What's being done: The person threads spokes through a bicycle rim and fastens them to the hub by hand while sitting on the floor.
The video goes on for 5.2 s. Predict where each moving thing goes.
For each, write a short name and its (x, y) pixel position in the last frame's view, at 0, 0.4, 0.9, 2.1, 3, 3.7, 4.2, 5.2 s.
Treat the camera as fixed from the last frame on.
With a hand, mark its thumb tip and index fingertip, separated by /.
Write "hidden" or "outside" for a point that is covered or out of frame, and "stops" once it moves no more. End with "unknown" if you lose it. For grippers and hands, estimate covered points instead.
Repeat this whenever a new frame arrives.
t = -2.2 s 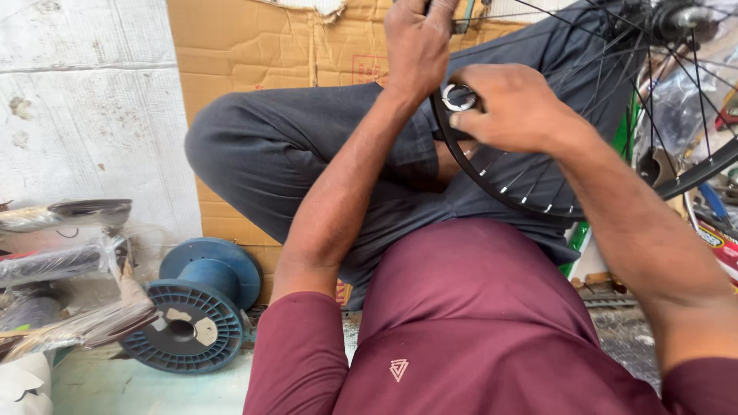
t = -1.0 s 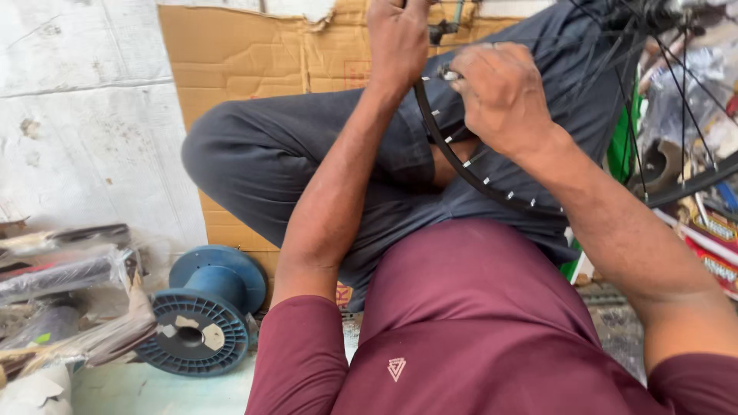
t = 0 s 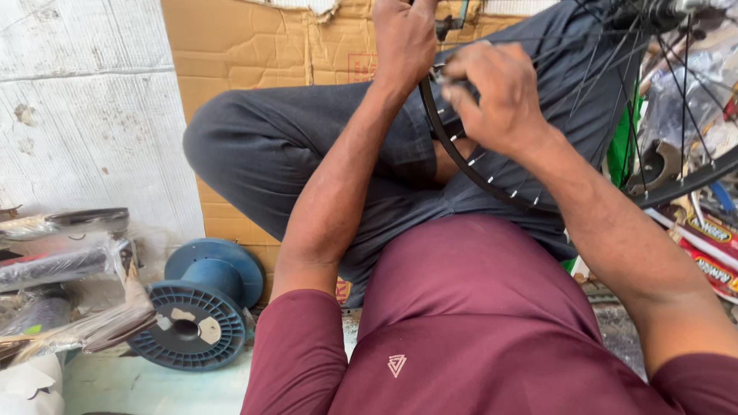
round metal spoke wrench: (443, 76) (442, 86) (446, 79) (449, 75) (468, 45) (451, 91) (458, 37) (449, 82)
left hand: outside/(427, 15) outside/(435, 7) outside outside outside outside/(437, 11) outside/(426, 2) outside
right hand: (446, 85)/(447, 71) (453, 85)/(452, 69) (452, 90)/(449, 63) (457, 73)/(454, 63) (476, 70)/(473, 66) (448, 104)/(446, 83) (479, 47)/(470, 34) (463, 96)/(462, 91)

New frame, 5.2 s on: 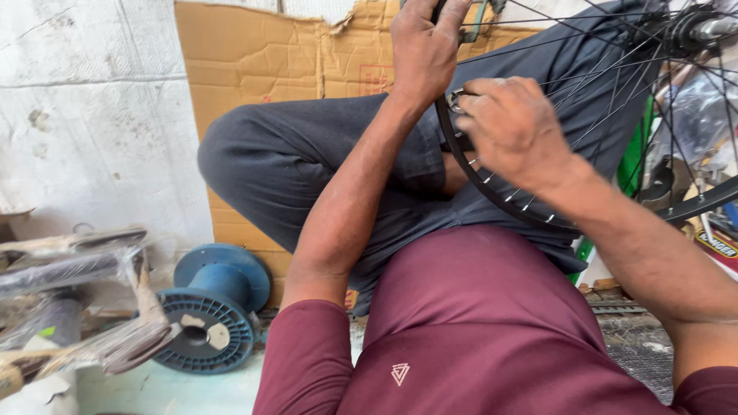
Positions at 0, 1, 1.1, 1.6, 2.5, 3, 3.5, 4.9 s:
round metal spoke wrench: (460, 101) (502, 83) (508, 61) (446, 97) (456, 116) (460, 109) (456, 115) (462, 115)
left hand: outside outside/(435, 21) outside/(433, 10) outside/(435, 5) (457, 6)/(446, 8) (460, 4)/(450, 2) (461, 3)/outside (460, 5)/(449, 6)
right hand: (473, 115)/(473, 111) (483, 92)/(501, 71) (498, 84)/(512, 76) (449, 95)/(453, 85) (465, 127)/(467, 115) (467, 136)/(475, 115) (462, 119)/(455, 96) (465, 124)/(467, 121)

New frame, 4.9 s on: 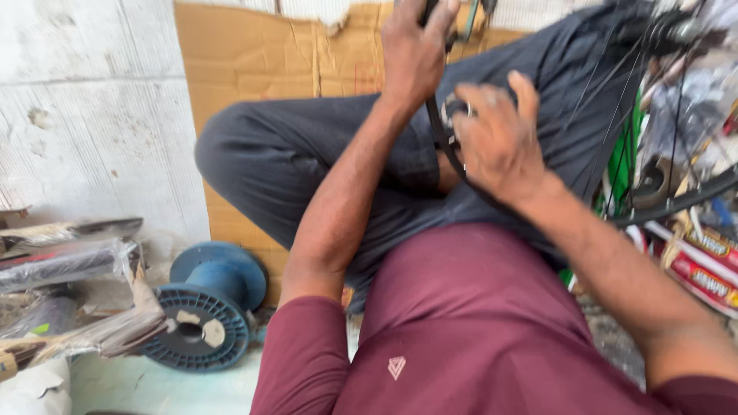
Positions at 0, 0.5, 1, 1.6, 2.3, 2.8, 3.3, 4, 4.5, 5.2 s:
round metal spoke wrench: (455, 111) (466, 93) (456, 104) (443, 109) (473, 80) (462, 76) (483, 52) (456, 92) (445, 100) (445, 73)
left hand: (453, 6)/(442, 7) (444, 2)/(433, 16) outside/(442, 14) (447, 2)/(438, 8) (443, 4)/(434, 5) outside/(433, 22) unknown
right hand: (458, 120)/(460, 117) (475, 108)/(472, 97) (452, 114)/(453, 100) (449, 114)/(453, 101) (480, 78)/(474, 72) (454, 99)/(462, 52) (484, 71)/(490, 63) (459, 114)/(463, 101) (452, 103)/(453, 81) (446, 79)/(460, 58)

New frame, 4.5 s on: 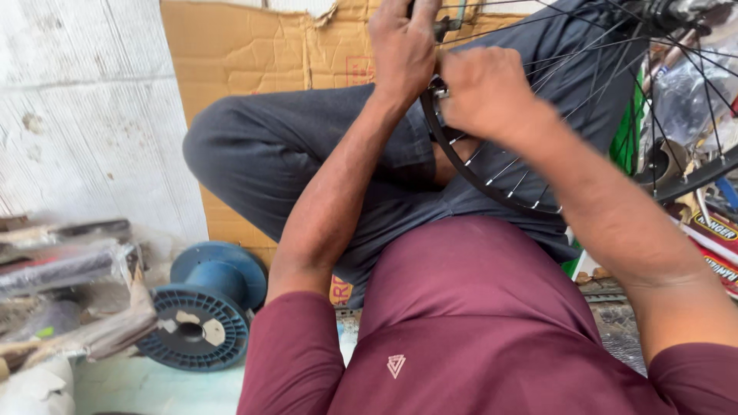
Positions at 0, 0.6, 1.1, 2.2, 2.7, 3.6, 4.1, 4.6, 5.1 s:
round metal spoke wrench: (438, 89) (436, 60) (459, 81) (467, 65) (446, 67) (446, 93) (446, 97) (444, 98) (432, 101)
left hand: outside/(428, 3) outside outside/(422, 13) outside/(447, 2) outside outside/(432, 7) outside outside outside
right hand: (446, 92)/(446, 69) (438, 66)/(451, 44) (470, 90)/(464, 85) (467, 85)/(473, 69) (445, 76)/(447, 55) (458, 91)/(450, 82) (450, 111)/(451, 83) (442, 107)/(446, 89) (448, 95)/(443, 91)

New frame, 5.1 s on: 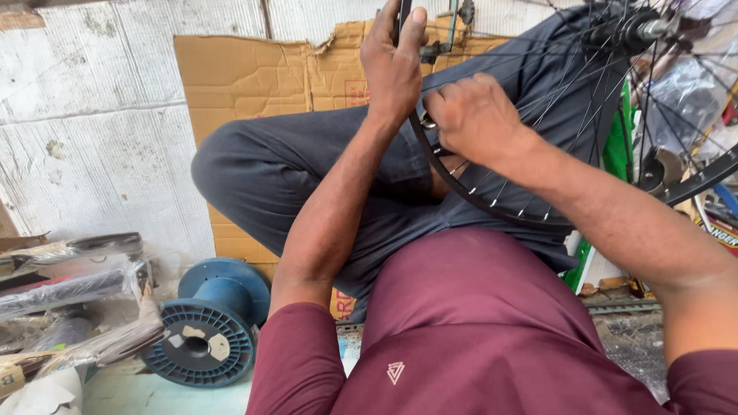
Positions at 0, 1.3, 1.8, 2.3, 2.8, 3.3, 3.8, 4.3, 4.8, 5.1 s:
round metal spoke wrench: (429, 120) (442, 111) (477, 51) (440, 116) (439, 119) (440, 128) (443, 122) (445, 125) (439, 75) (450, 113)
left hand: (420, 11)/(416, 1) (420, 5)/(426, 26) (430, 19)/(417, 27) (421, 12)/(421, 27) (425, 16)/(427, 25) (430, 12)/(424, 18) (429, 15)/(426, 20) (430, 11)/(426, 13) (417, 1)/(415, 14) (420, 6)/(428, 19)
right hand: (444, 114)/(439, 110) (441, 119)/(441, 104) (477, 81)/(469, 76) (444, 113)/(438, 103) (443, 134)/(444, 122) (448, 133)/(437, 112) (456, 138)/(458, 124) (454, 127)/(448, 110) (443, 88)/(449, 78) (463, 111)/(453, 104)

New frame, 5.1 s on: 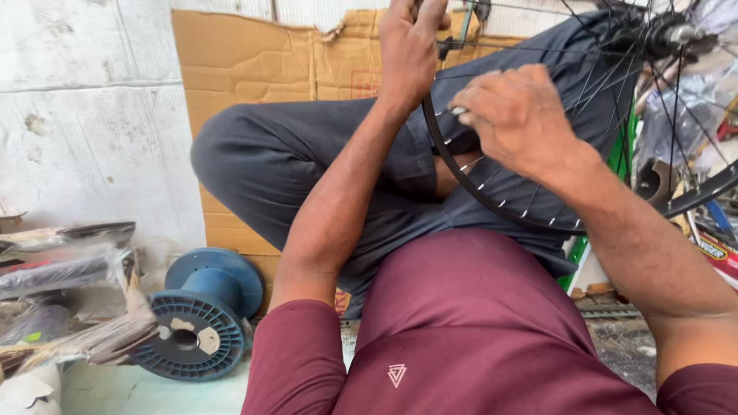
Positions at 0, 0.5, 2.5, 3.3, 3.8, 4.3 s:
round metal spoke wrench: (460, 112) (453, 112) (450, 99) (440, 115) (442, 112) (483, 101)
left hand: outside/(442, 13) (443, 3)/(447, 31) unknown
right hand: (473, 111)/(464, 103) (459, 131)/(459, 118) (453, 101)/(452, 91) (447, 116)/(448, 102) (440, 117)/(444, 102) (491, 103)/(485, 97)

